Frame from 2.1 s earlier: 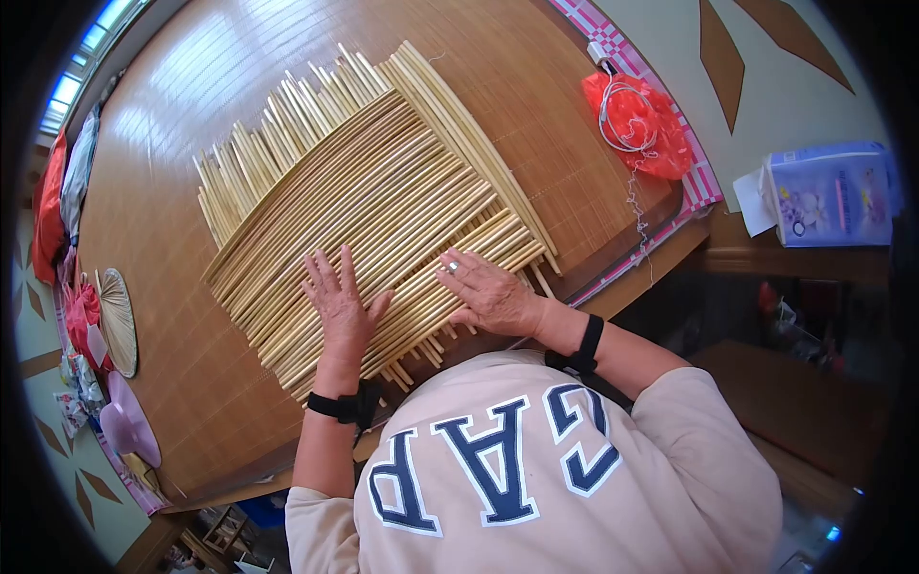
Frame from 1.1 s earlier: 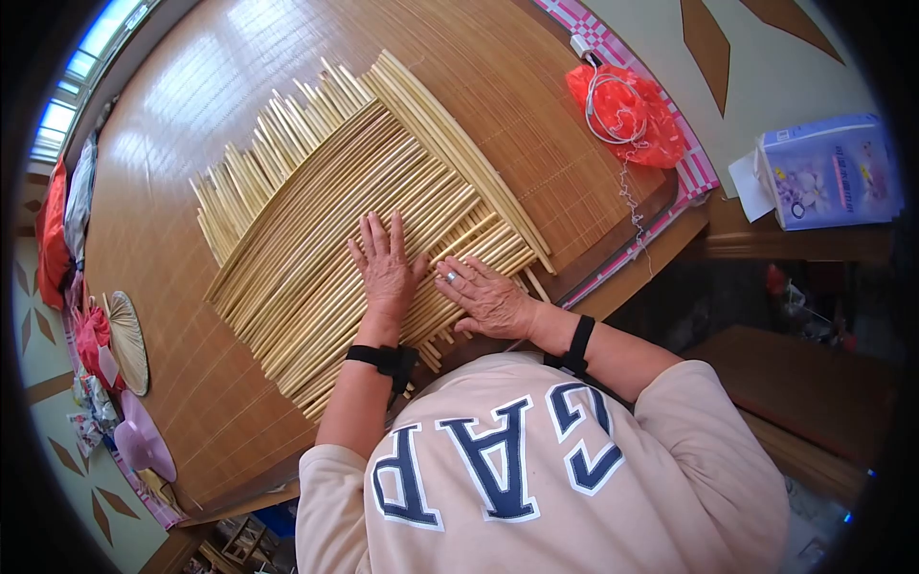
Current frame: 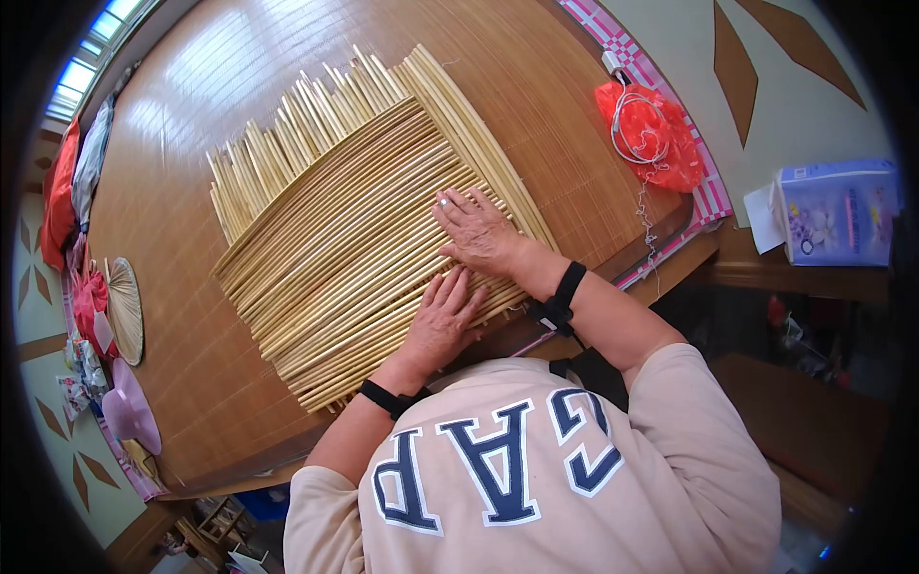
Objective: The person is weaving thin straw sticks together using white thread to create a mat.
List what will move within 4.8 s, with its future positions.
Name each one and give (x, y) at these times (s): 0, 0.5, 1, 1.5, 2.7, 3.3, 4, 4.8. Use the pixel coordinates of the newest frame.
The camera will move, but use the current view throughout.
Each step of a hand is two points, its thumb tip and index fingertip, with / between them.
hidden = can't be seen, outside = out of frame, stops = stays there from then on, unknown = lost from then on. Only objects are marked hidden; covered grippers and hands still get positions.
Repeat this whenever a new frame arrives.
left hand: (477, 330)/(485, 284) (475, 334)/(485, 288) (473, 334)/(486, 296) (469, 335)/(486, 301) (415, 281)/(390, 242) (481, 305)/(451, 253) (476, 301)/(438, 250) (479, 286)/(460, 241)
right hand: (442, 248)/(434, 203) (491, 241)/(484, 222) (490, 257)/(495, 252) (479, 252)/(484, 249) (513, 305)/(521, 290) (501, 309)/(502, 303) (508, 324)/(513, 323) (504, 320)/(510, 322)

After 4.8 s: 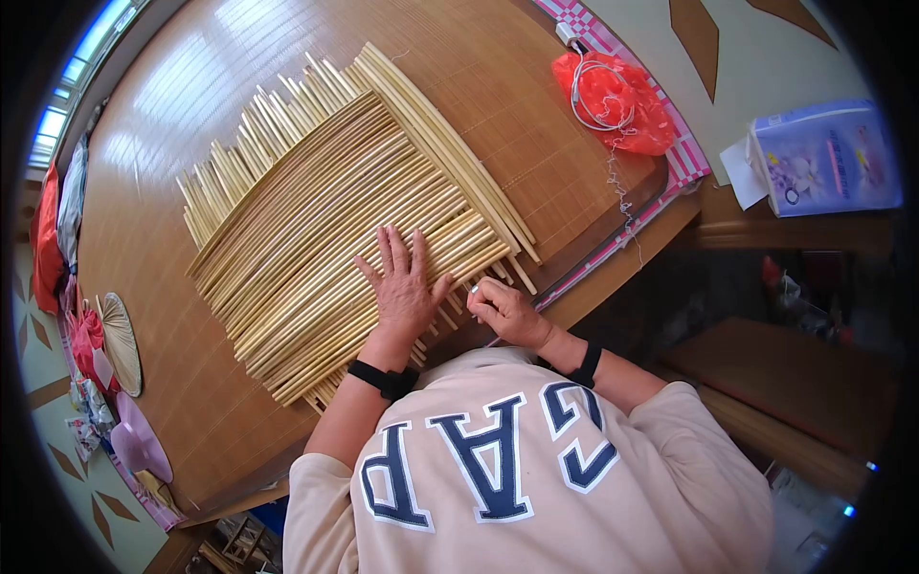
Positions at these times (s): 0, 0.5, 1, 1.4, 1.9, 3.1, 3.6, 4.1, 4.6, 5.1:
straw stick mat: (349, 241) (349, 241) (352, 241) (346, 241) (347, 242) (351, 252) (350, 250) (348, 250) (338, 255) (335, 255)
left hand: (447, 271)/(422, 227) (468, 268)/(466, 228) (468, 267)/(475, 230) (468, 265)/(473, 224) (449, 241)/(443, 215) (445, 286)/(442, 282) (452, 288)/(456, 307) (462, 282)/(466, 287) (466, 278)/(470, 282) (455, 284)/(450, 285)
right hand: (475, 303)/(481, 305) (472, 301)/(479, 300) (469, 303)/(478, 301) (467, 303)/(477, 303) (469, 301)/(474, 301) (478, 311)/(480, 311) (469, 325)/(473, 321) (479, 318)/(484, 312) (469, 271)/(468, 268) (450, 266)/(446, 266)

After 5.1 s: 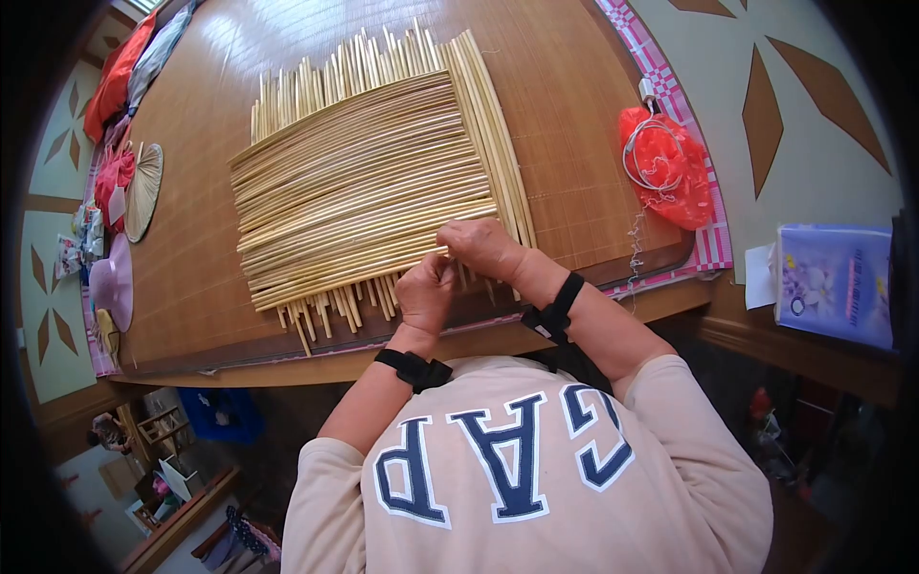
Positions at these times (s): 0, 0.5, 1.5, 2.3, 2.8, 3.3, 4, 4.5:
right hand: (452, 241)/(448, 239) (449, 249)/(439, 234) (459, 266)/(462, 261) (466, 266)/(472, 262) (469, 261)/(477, 257) (469, 255)/(474, 253) (473, 267)/(477, 266) (473, 257)/(476, 257)

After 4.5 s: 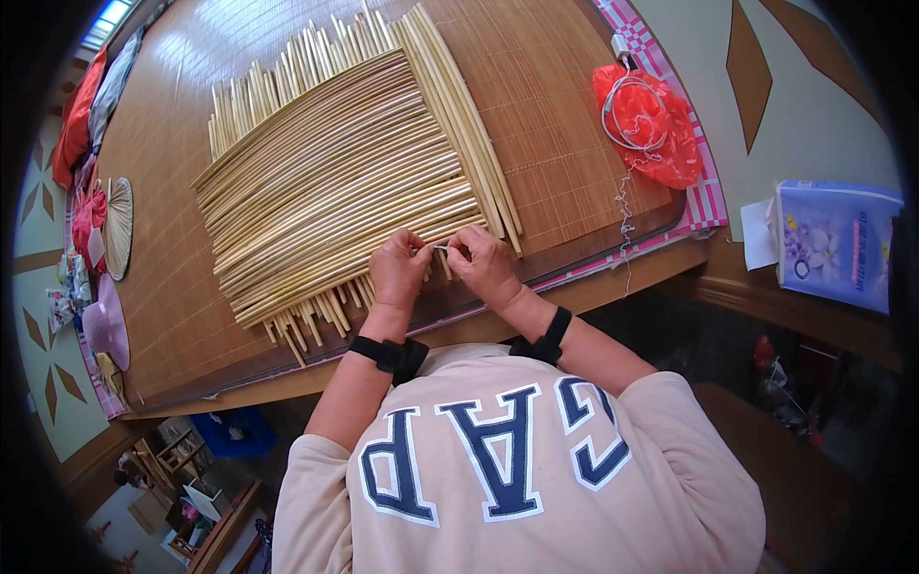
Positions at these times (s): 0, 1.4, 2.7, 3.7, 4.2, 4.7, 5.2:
right hand: (453, 244)/(456, 244) (443, 261)/(450, 261) (436, 251)/(443, 244) stops

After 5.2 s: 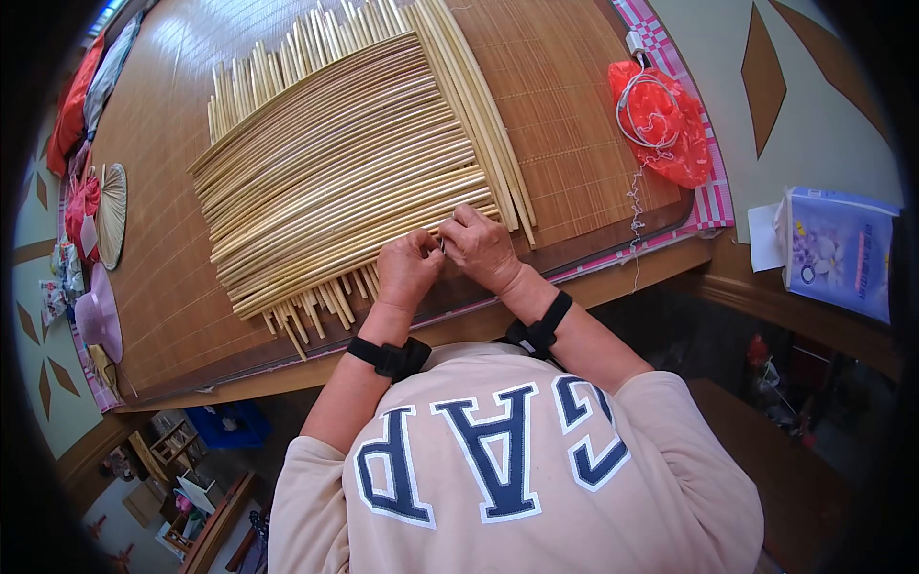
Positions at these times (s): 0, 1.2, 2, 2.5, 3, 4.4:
left hand: (439, 248)/(436, 249) (437, 257)/(435, 257) (437, 250)/(436, 256) (445, 239)/(446, 249) (447, 239)/(451, 244) (351, 239)/(329, 203)
right hand: (447, 235)/(451, 232) (451, 232)/(451, 229) (449, 245)/(452, 251) (454, 265)/(457, 266) (457, 264)/(459, 259) (453, 239)/(468, 177)

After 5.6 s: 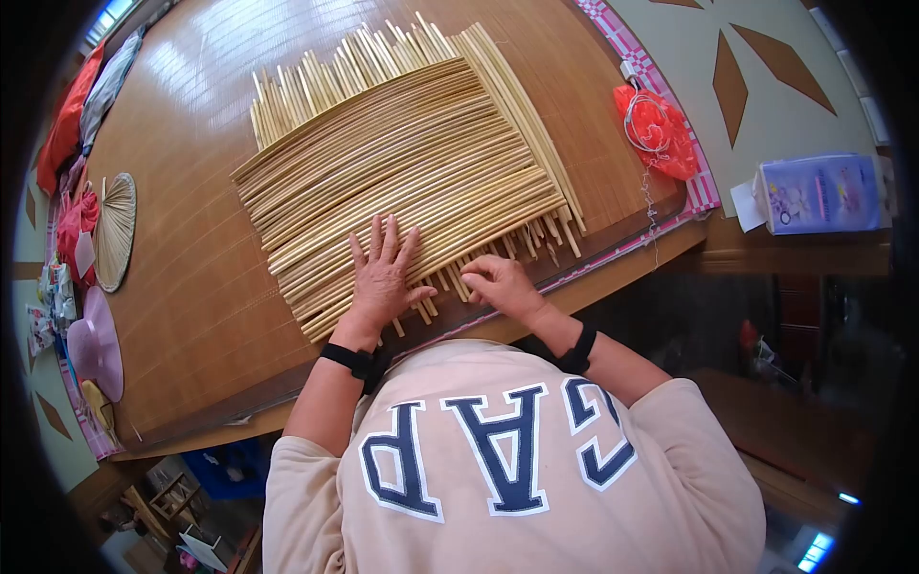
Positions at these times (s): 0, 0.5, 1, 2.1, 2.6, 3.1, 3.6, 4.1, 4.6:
left hand: (433, 289)/(415, 223) (386, 239)/(382, 200) (404, 256)/(394, 207) (420, 278)/(420, 267) (417, 257)/(421, 248) (392, 219)/(396, 209) (399, 208)/(392, 197) (408, 215)/(396, 185) (413, 221)/(401, 195)
right hand: (466, 273)/(463, 258) (438, 262)/(437, 271) (443, 269)/(439, 278) (444, 264)/(440, 272) (449, 267)/(447, 274) (452, 272)/(449, 281) stops

